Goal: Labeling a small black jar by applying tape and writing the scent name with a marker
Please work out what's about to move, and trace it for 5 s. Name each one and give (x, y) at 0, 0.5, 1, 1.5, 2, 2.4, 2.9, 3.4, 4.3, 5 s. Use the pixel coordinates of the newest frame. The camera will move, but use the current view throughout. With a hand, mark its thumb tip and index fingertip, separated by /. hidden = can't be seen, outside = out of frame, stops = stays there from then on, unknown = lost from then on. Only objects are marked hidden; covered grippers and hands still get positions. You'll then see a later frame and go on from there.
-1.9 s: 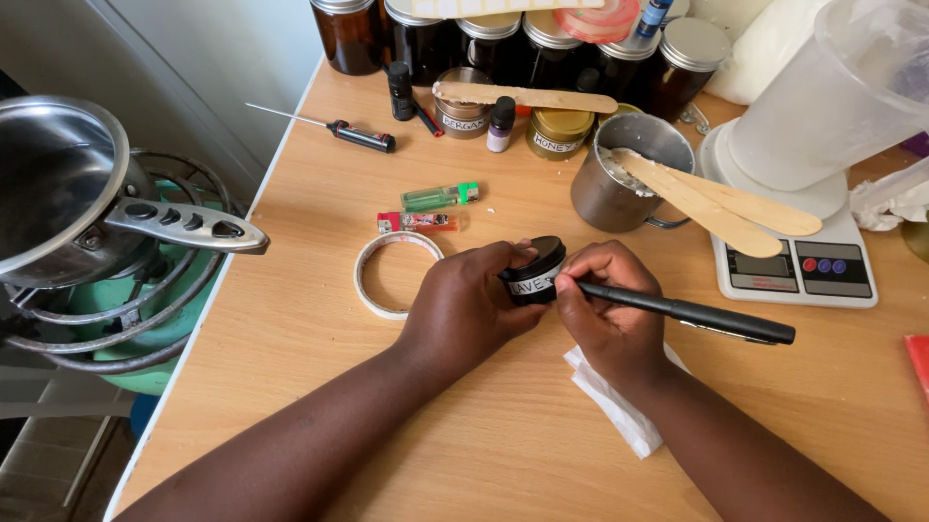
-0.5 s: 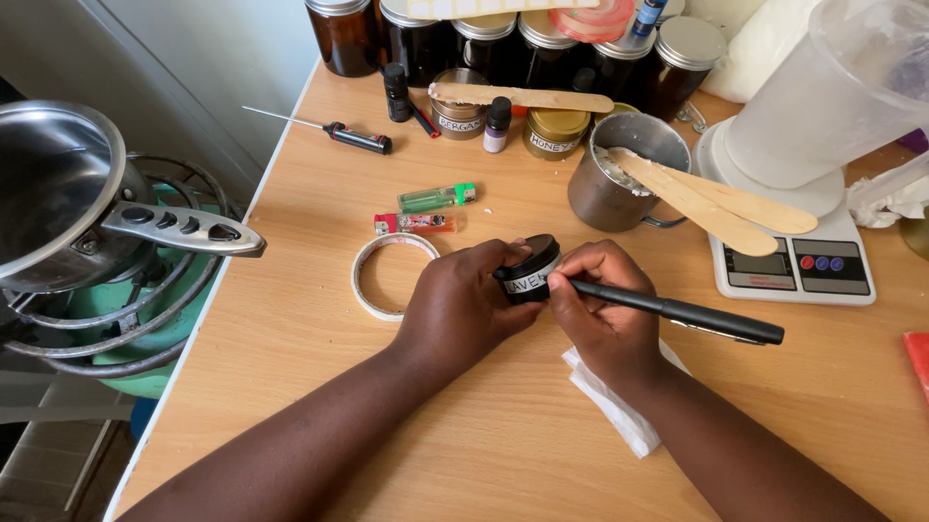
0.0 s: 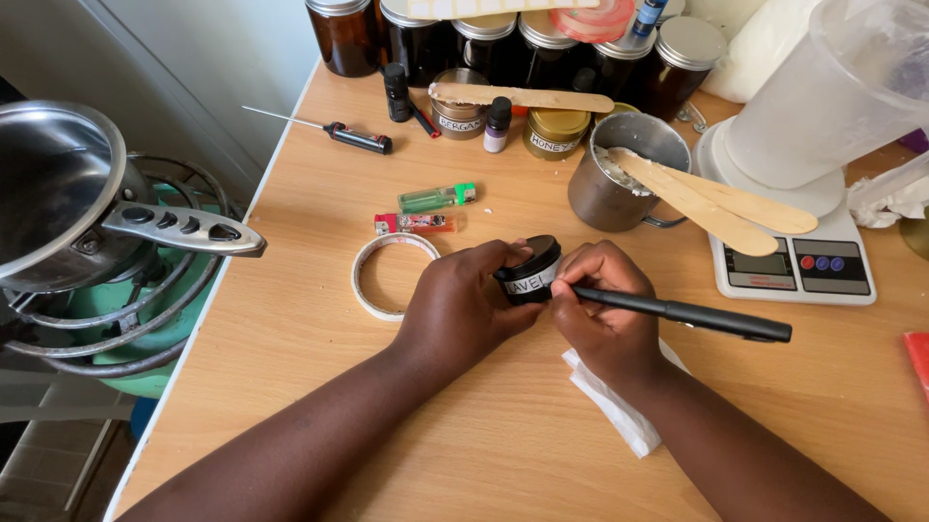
right hand: (556, 281)/(568, 283) (556, 279)/(565, 276) (558, 278)/(570, 276) (557, 280)/(568, 276) (555, 280)/(565, 278) (555, 281)/(564, 276) (569, 273)/(571, 265) (559, 282)/(548, 271) (558, 281)/(557, 277) (557, 282)/(560, 279)

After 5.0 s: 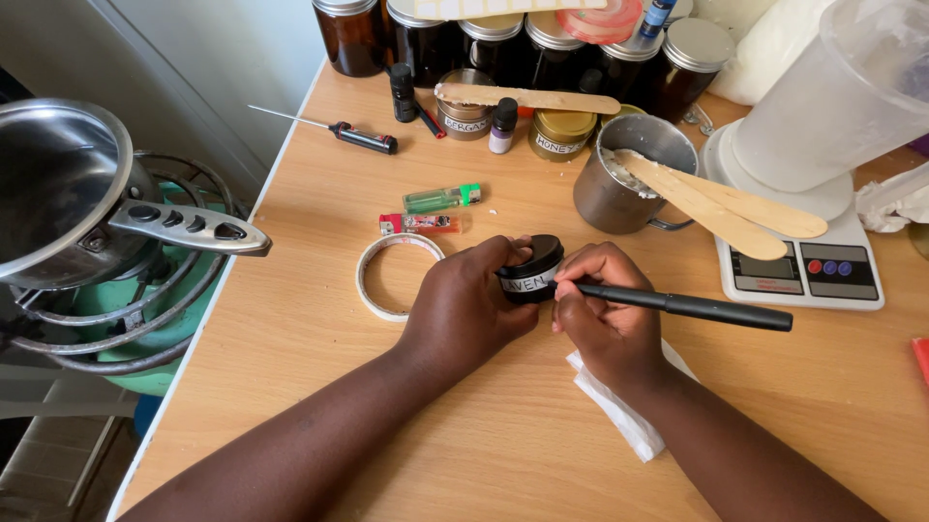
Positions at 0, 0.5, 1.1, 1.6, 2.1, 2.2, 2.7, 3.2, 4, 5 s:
black marker pen: (672, 303) (668, 302) (669, 311) (671, 311) (673, 308) (670, 306) (673, 307) (673, 299) (699, 288) (666, 305)
right hand: (562, 284)/(565, 281) (563, 283)/(561, 279) (559, 287)/(563, 282) (560, 288)/(565, 284) (563, 284)/(565, 283) (562, 284)/(564, 281) (564, 285)/(567, 284) (566, 280)/(566, 276) (601, 262)/(598, 258) (558, 283)/(559, 276)

